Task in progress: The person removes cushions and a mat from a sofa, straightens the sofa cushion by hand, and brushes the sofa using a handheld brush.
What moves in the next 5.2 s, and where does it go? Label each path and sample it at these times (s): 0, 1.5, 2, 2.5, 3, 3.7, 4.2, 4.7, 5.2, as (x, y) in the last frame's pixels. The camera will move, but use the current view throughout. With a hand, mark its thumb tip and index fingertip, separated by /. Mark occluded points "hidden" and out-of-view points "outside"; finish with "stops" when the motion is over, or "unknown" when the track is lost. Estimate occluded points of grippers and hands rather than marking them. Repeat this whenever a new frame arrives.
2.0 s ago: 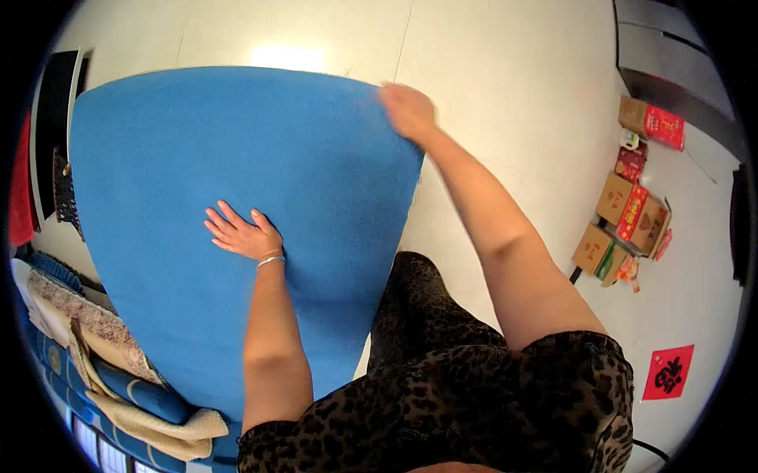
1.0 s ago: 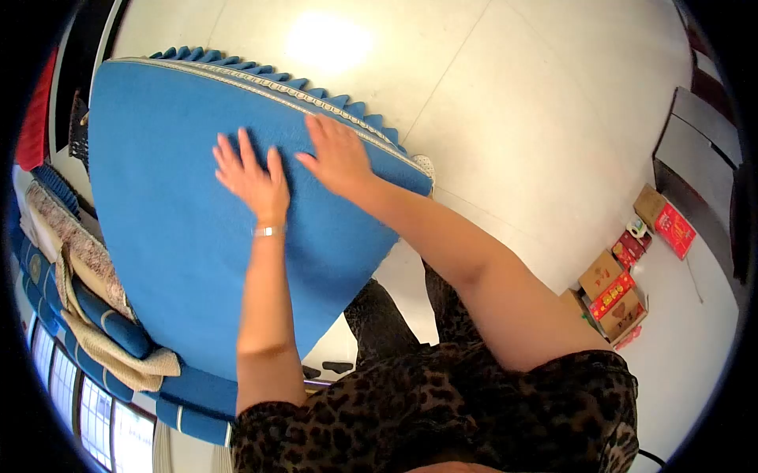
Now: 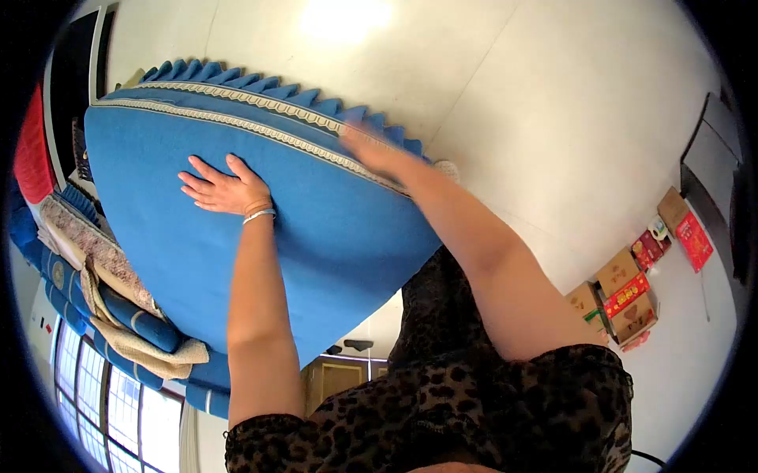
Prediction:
left hand: (230, 153)/(191, 157) (227, 155)/(192, 158) (225, 160)/(196, 162) (226, 159)/(196, 162) (108, 122)/(89, 120) (109, 123)/(99, 125) unknown
right hand: (359, 142)/(377, 132) (175, 62)/(194, 34) (405, 99)/(411, 87) (341, 20)/(353, 22) (123, 62)/(138, 50) (191, 102)/(204, 92) (172, 98)/(178, 98) (148, 73)/(166, 60) (130, 91)/(135, 83)

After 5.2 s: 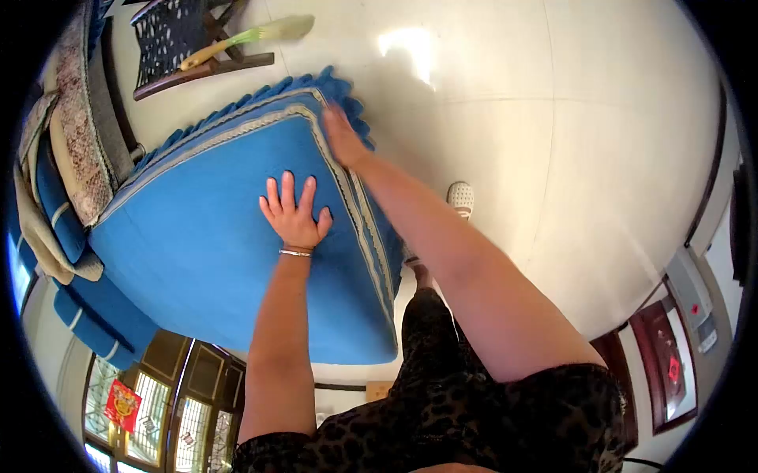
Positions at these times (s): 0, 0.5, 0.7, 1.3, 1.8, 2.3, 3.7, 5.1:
green hand brush with wooden handle: (246, 38) (246, 38) (246, 38) (246, 38) (246, 38) (246, 38) outside (145, 176)
wooden folding stool with black woven seat: (180, 41) (180, 41) (180, 41) (180, 41) (180, 41) (180, 41) (189, 29) outside
left hand: (325, 205)/(308, 175) (329, 209)/(320, 182) (325, 208)/(317, 181) (161, 169)/(147, 162) (157, 172)/(151, 162) (157, 174)/(154, 164) (204, 44)/(194, 80) (140, 185)/(134, 196)
right hand: (336, 132)/(338, 114) (271, 112)/(274, 97) (217, 93)/(231, 74) (186, 129)/(202, 114) (207, 132)/(222, 119) outside (502, 4)/(524, 14) (139, 175)/(149, 168)

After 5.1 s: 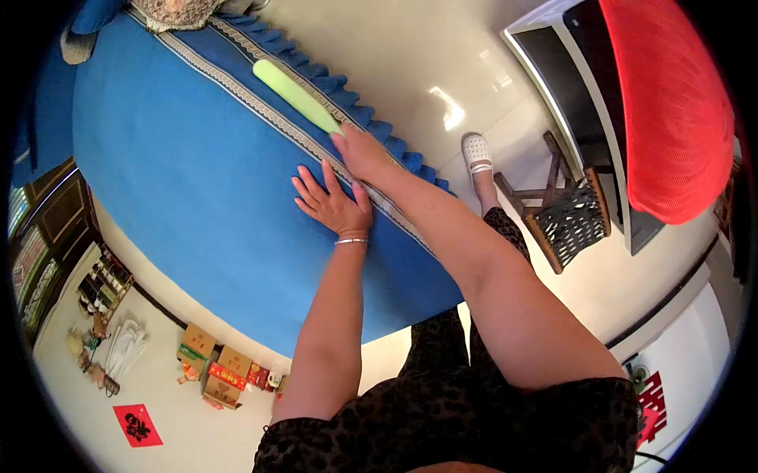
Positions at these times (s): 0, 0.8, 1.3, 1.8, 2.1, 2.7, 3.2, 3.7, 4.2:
green hand brush with wooden handle: (310, 109) (355, 97) (302, 65) (229, 30) (340, 98) (315, 90) (420, 129) (445, 197) (384, 78)
left hand: (356, 179)/(322, 161) (259, 90)/(240, 71) stops
right hand: (338, 135)/(345, 135) (352, 108)/(358, 112) (306, 84)/(311, 91) (236, 43)/(244, 55) (348, 108)/(353, 121) (326, 111)/(330, 120) (431, 168)/(430, 178) (449, 217)/(450, 223) (387, 100)/(390, 112)

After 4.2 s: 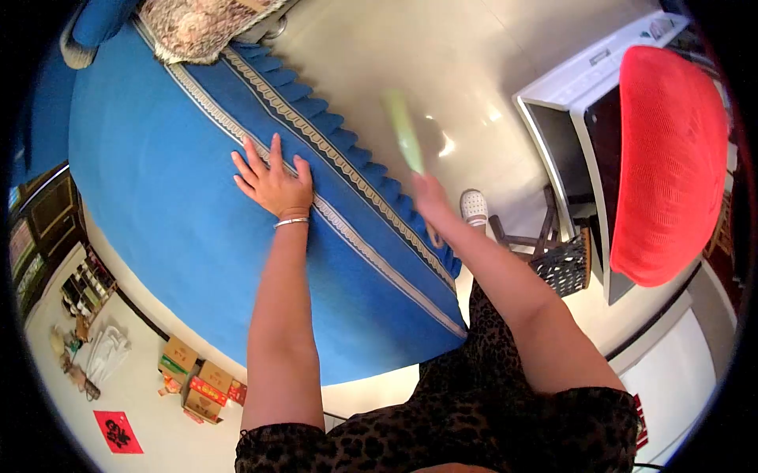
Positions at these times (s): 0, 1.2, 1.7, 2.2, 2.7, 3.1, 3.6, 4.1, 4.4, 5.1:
green hand brush with wooden handle: (410, 148) (323, 36) (326, 31) (340, 39) (292, 6) (280, 11) hidden outside outside (172, 6)
beige sofa mat with floral border: (204, 26) (204, 26) (204, 26) (204, 26) (204, 26) (204, 26) outside outside outside outside
small blue sofa seat cushion with lace trim: hidden hidden hidden hidden hidden hidden outside outside outside (217, 3)
left hand: (296, 157)/(279, 135) (293, 158)/(277, 136) (291, 160)/(275, 139) (289, 160)/(273, 139) (288, 160)/(271, 139) (289, 163)/(271, 139) (283, 163)/(271, 145) (258, 150)/(249, 136) (270, 37)/(275, 32) (252, 23)/(263, 8)
right hand: (414, 174)/(412, 182) (331, 55)/(325, 70) (347, 83)/(351, 79) (337, 66)/(341, 77) outside outside unknown

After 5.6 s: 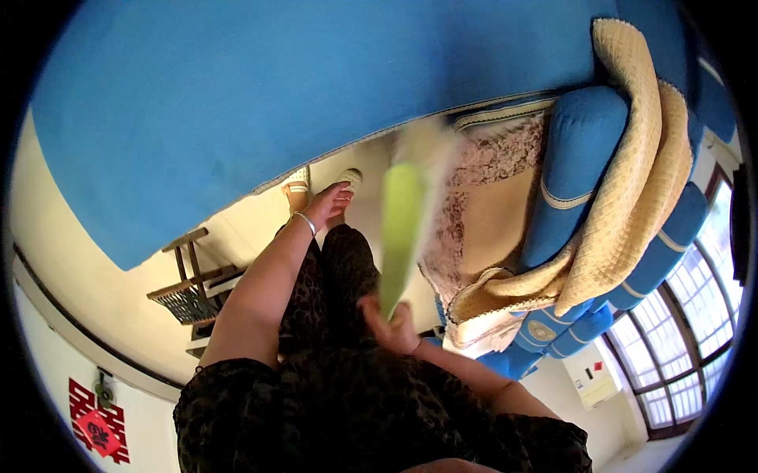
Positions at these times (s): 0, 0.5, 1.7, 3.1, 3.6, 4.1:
green hand brush with wooden handle: (400, 242) (441, 54) (421, 60) stops
beige sofa mat with floral border: (488, 213) (488, 213) (487, 194) (488, 206) (510, 220) (500, 215)
small blue sofa seat cushion with lace trim: (497, 116) hidden (441, 130) (447, 157) (479, 129) (473, 126)
left hand: (344, 182)/(351, 184) (417, 172)/(418, 159) (439, 136)/(443, 131) (439, 115)/(436, 104) (455, 145)/(456, 146) (447, 144)/(452, 134)
right hand: (366, 303)/(368, 294) (449, 95)/(454, 78) (430, 145)/(428, 123) (443, 156)/(435, 135) (466, 170)/(452, 141) (462, 165)/(449, 138)

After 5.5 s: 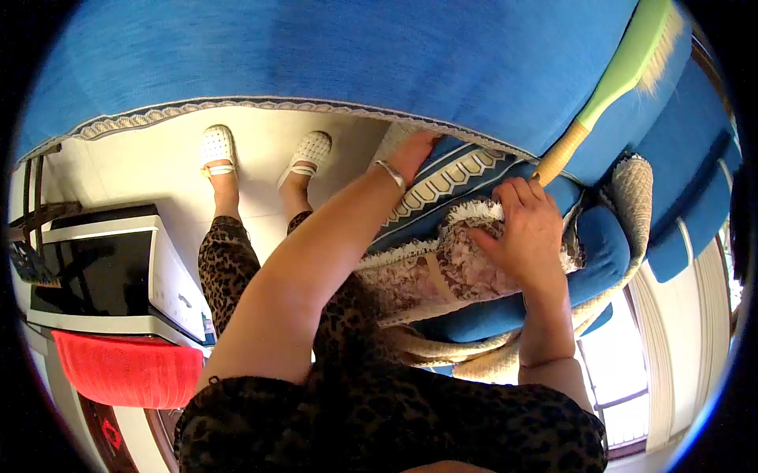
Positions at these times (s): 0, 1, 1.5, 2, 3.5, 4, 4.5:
beige sofa mat with floral border: (438, 274) (441, 272) (446, 272) (451, 257) (443, 271) (448, 270) (453, 275)
small blue sofa seat cushion with lace trim: (474, 180) (467, 191) (454, 185) (439, 179) (440, 178) (425, 219) (486, 190)
left hand: (433, 111)/(458, 123) (459, 129)/(470, 115) (454, 102)/(462, 87) (451, 93)/(458, 77) (417, 112)/(429, 102) (478, 102)/(485, 97) (496, 101)/(502, 96)
right hand: (484, 233)/(501, 197) (475, 239)/(503, 210) (469, 223)/(501, 203) (465, 212)/(491, 180) (469, 229)/(504, 200) (471, 244)/(510, 211) (474, 257)/(517, 218)

